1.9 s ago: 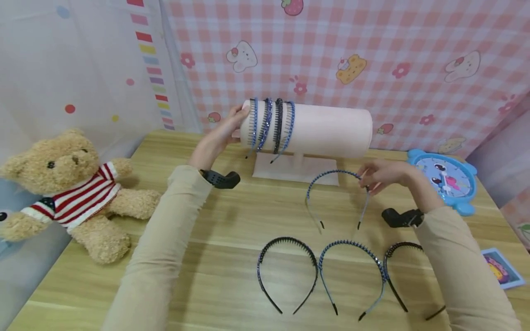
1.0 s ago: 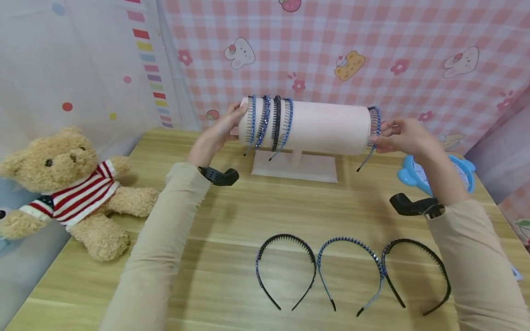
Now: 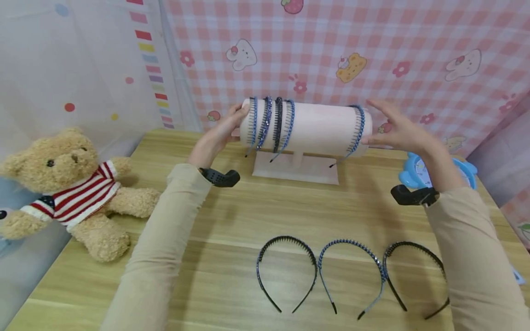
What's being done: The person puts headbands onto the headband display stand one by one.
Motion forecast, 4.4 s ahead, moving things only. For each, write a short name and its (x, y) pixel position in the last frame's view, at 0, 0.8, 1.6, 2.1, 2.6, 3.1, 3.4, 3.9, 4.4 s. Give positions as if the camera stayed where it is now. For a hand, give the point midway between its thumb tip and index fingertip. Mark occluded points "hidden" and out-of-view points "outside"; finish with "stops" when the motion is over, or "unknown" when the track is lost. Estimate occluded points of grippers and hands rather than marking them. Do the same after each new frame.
light blue toothed headband: (360, 128) (318, 126) (305, 125) stops
black headband with blue-purple rhinestones: (412, 244) (412, 244) (412, 244) (412, 244) (417, 245) (410, 219) (402, 189) (393, 166) (380, 139)
right hand: (357, 123) (315, 125) (310, 119) (369, 149) (409, 238) (411, 220) (398, 190) (380, 157) (373, 124)

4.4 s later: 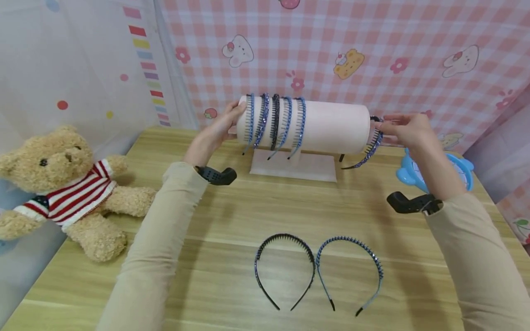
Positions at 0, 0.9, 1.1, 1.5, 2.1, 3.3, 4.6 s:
black headband with blue-purple rhinestones: (377, 137) (362, 127) (363, 127) (363, 127) (361, 127) (320, 123) (315, 123)
right hand: (370, 121) (356, 116) (357, 122) (357, 122) (355, 125) (314, 121) (356, 167)

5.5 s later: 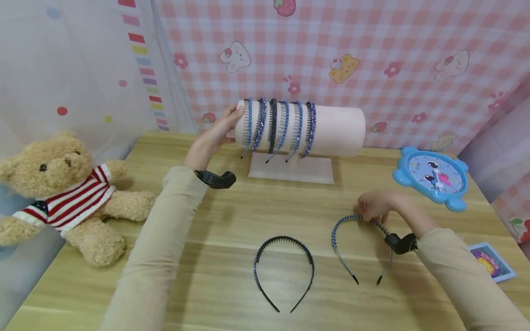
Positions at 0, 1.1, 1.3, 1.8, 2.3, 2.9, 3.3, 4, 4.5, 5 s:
blue beaded headband: (359, 217) (373, 142) (368, 133) (359, 129) (343, 128) (327, 126) stops
black headband with blue-purple rhinestones: (284, 239) (284, 239) (284, 239) (284, 239) (284, 239) (284, 239) (284, 239) (284, 239) (284, 239) (318, 211)
right hand: (358, 216) (366, 135) (362, 126) (354, 118) (335, 130) (319, 126) (332, 125) (311, 202) (293, 234) (323, 212)

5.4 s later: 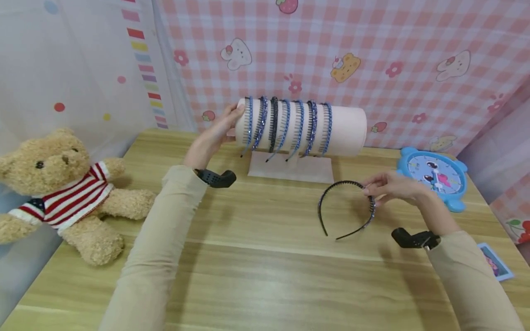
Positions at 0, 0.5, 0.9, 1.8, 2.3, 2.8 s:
black headband with blue-purple rhinestones: (353, 183) (376, 153) (370, 133) (360, 129) (349, 128) (343, 128)
right hand: (356, 188) (369, 145) (364, 124) (353, 124) (345, 127) (340, 125)

